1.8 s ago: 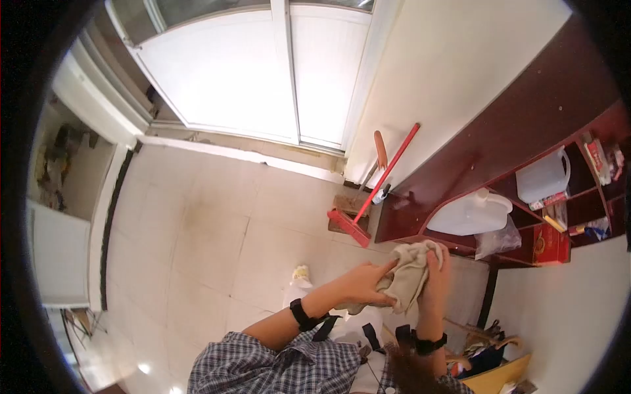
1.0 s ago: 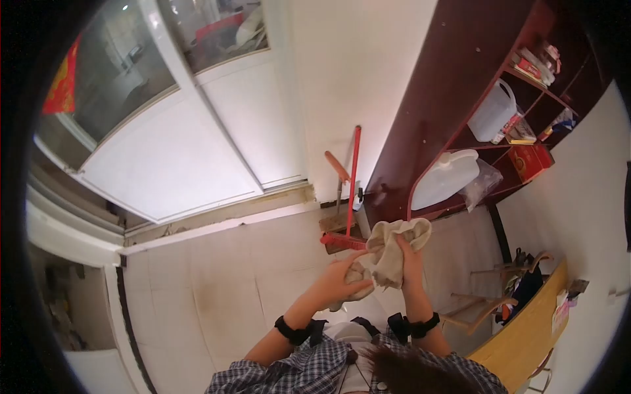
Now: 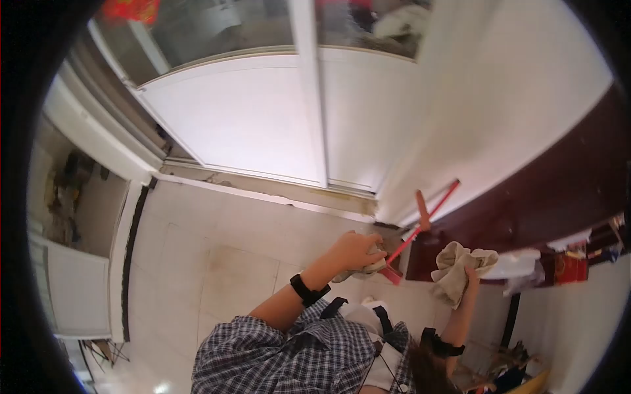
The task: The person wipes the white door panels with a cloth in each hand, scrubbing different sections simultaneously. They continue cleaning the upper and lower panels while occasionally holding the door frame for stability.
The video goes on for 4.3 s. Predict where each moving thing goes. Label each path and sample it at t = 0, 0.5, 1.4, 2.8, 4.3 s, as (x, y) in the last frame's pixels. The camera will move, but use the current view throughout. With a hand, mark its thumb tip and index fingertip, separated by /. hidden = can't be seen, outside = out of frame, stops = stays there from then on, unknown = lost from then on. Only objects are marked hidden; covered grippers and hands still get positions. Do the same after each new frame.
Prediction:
beige cleaning cloth: (457, 269) (279, 155) (237, 128) (227, 136) (216, 137)
off-white cloth with gray edging: (363, 264) (200, 230) (195, 196) (196, 219) (183, 207)
left hand: (382, 256)/(379, 242) (201, 214)/(201, 212) (195, 192)/(197, 193) (195, 217)/(195, 218) (183, 205)/(183, 206)
right hand: (466, 267)/(464, 255) (272, 155)/(286, 141) (237, 135)/(231, 134) (227, 142)/(224, 142) (217, 137)/(214, 137)

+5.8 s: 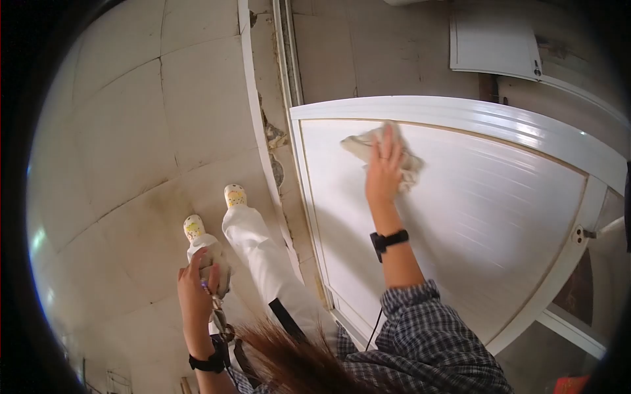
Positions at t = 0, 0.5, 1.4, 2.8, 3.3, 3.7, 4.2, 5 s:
beige cleaning cloth: (385, 155) (526, 196) (498, 184) (491, 146) (521, 145) (448, 129) (488, 111) (455, 108)
off-white cloth with gray edging: (216, 271) (248, 278) (243, 272) (234, 261) (223, 232) (182, 226) (207, 209) (211, 205)
left hand: (216, 269)/(206, 252) (252, 274)/(241, 254) (244, 269)/(235, 250) (234, 254)/(225, 235) (223, 225)/(214, 206) (184, 218)/(181, 197) (205, 201)/(203, 181) (210, 197)/(205, 177)
right hand: (376, 159)/(375, 136) (509, 196)/(538, 172) (483, 195)/(502, 160) (483, 149)/(490, 121) (511, 152)/(527, 120) (435, 130)/(439, 104) (506, 137)/(522, 107) (464, 124)/(471, 100)

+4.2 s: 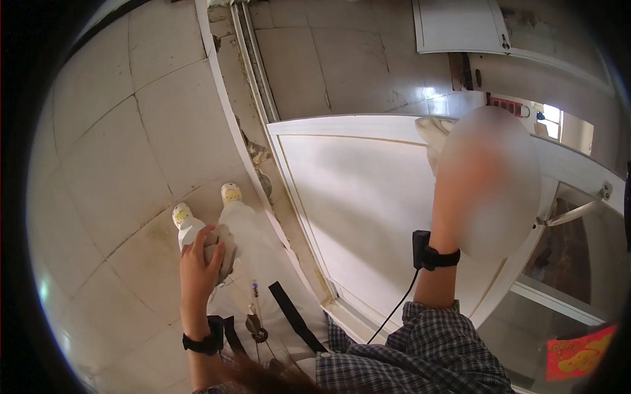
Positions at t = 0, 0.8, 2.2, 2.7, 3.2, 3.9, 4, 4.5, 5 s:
beige cleaning cloth: (434, 136) (406, 134) (555, 178) (548, 188) (511, 167) (447, 166) (432, 162) (466, 158) (448, 169)
off-white cloth with gray edging: (222, 250) (225, 248) (217, 254) (213, 249) (218, 253) (217, 251) (225, 251) (263, 255) (251, 249)
left hand: (220, 245)/(213, 229) (223, 242)/(215, 226) (215, 244)/(207, 227) (211, 243)/(204, 227) (214, 245)/(207, 231) (217, 244)/(209, 229) (225, 245)/(217, 228) (268, 249)/(258, 230) (255, 243)/(246, 225)
right hand: (453, 155)/(465, 130) (415, 146)/(419, 125) (550, 180)/(565, 160) (545, 186)/(568, 165) (495, 159)/(523, 141) (436, 168)/(437, 146) (420, 161)/(419, 143) (458, 166)/(471, 136) (437, 175)/(444, 151)

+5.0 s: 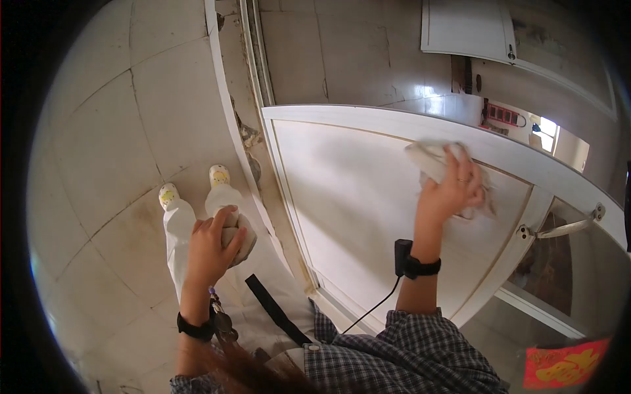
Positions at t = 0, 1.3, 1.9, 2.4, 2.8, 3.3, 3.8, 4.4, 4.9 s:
beige cleaning cloth: (446, 172) (404, 163) (408, 160) (452, 153) (430, 152) (431, 149) (472, 161) (459, 153) (441, 143)
off-white cloth with gray edging: (238, 237) (233, 239) (226, 238) (228, 235) (219, 235) (223, 234) (216, 232) stops
left hand: (242, 232)/(234, 212) (235, 235)/(228, 213) (230, 232)/(222, 212) (231, 229)/(224, 210) (219, 228)/(213, 208) (224, 226)/(217, 206) (216, 224)/(208, 206) stops
right hand: (434, 176)/(444, 154) (394, 163)/(397, 140) (401, 164)/(406, 135) (437, 150)/(457, 125) (423, 154)/(424, 128) (421, 149)/(426, 126) (465, 169)/(484, 142) (446, 157)/(463, 125) (426, 146)/(439, 116)

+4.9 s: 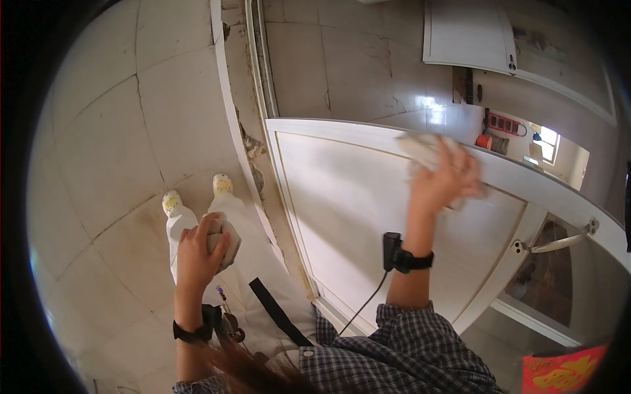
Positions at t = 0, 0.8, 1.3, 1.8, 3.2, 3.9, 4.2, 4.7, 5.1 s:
beige cleaning cloth: (438, 163) (431, 161) (450, 170) (439, 175) (449, 286) (383, 200) (374, 151) (316, 140) (325, 147)
off-white cloth with gray edging: (223, 243) (215, 249) (220, 245) (215, 245) (158, 358) (268, 227) (252, 185) (232, 153) (222, 149)
left hand: (225, 236)/(217, 219) (217, 243)/(210, 224) (222, 241)/(216, 221) (217, 238)/(210, 219) (162, 356)/(151, 332) (294, 212)/(281, 190) (265, 167)/(256, 148) (238, 141)/(245, 128) (227, 132)/(232, 121)
right hand: (424, 165)/(436, 137) (419, 170)/(443, 139) (443, 171)/(462, 151) (443, 177)/(449, 154) (448, 294)/(460, 273) (390, 213)/(408, 186) (372, 164)/(385, 138) (312, 140)/(319, 128) (326, 147)/(332, 137)

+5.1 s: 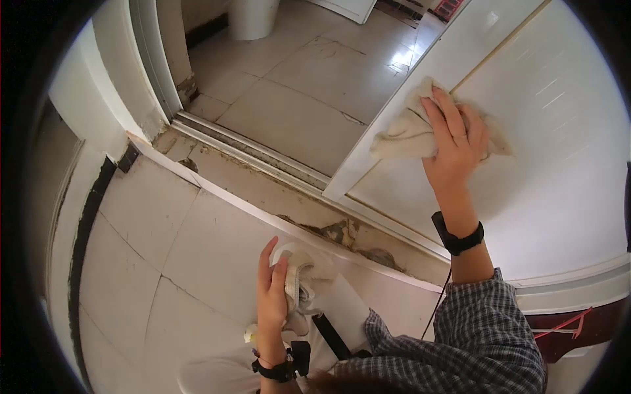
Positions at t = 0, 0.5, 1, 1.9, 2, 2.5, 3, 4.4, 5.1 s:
beige cleaning cloth: (434, 130) (416, 140) (397, 168) (377, 187) (382, 185) (361, 203) (481, 153) (493, 144) (573, 91)
off-white cloth with gray edging: (302, 284) (306, 287) (308, 286) (314, 292) (312, 294) (305, 299) (323, 293) (312, 290) (306, 316)
left hand: (283, 258)/(276, 237) (283, 266)/(279, 245) (288, 265)/(283, 245) (295, 273)/(289, 250) (292, 274)/(285, 252) (286, 280)/(279, 257) (305, 272)/(297, 248) (301, 265)/(298, 242) (303, 287)/(299, 263)
right hand: (435, 130)/(426, 105) (416, 144)/(406, 116) (397, 170)/(384, 147) (359, 194)/(347, 176) (366, 189)/(354, 169) (348, 206)/(336, 193) (477, 163)/(488, 121) (473, 143)/(462, 117) (556, 95)/(565, 56)

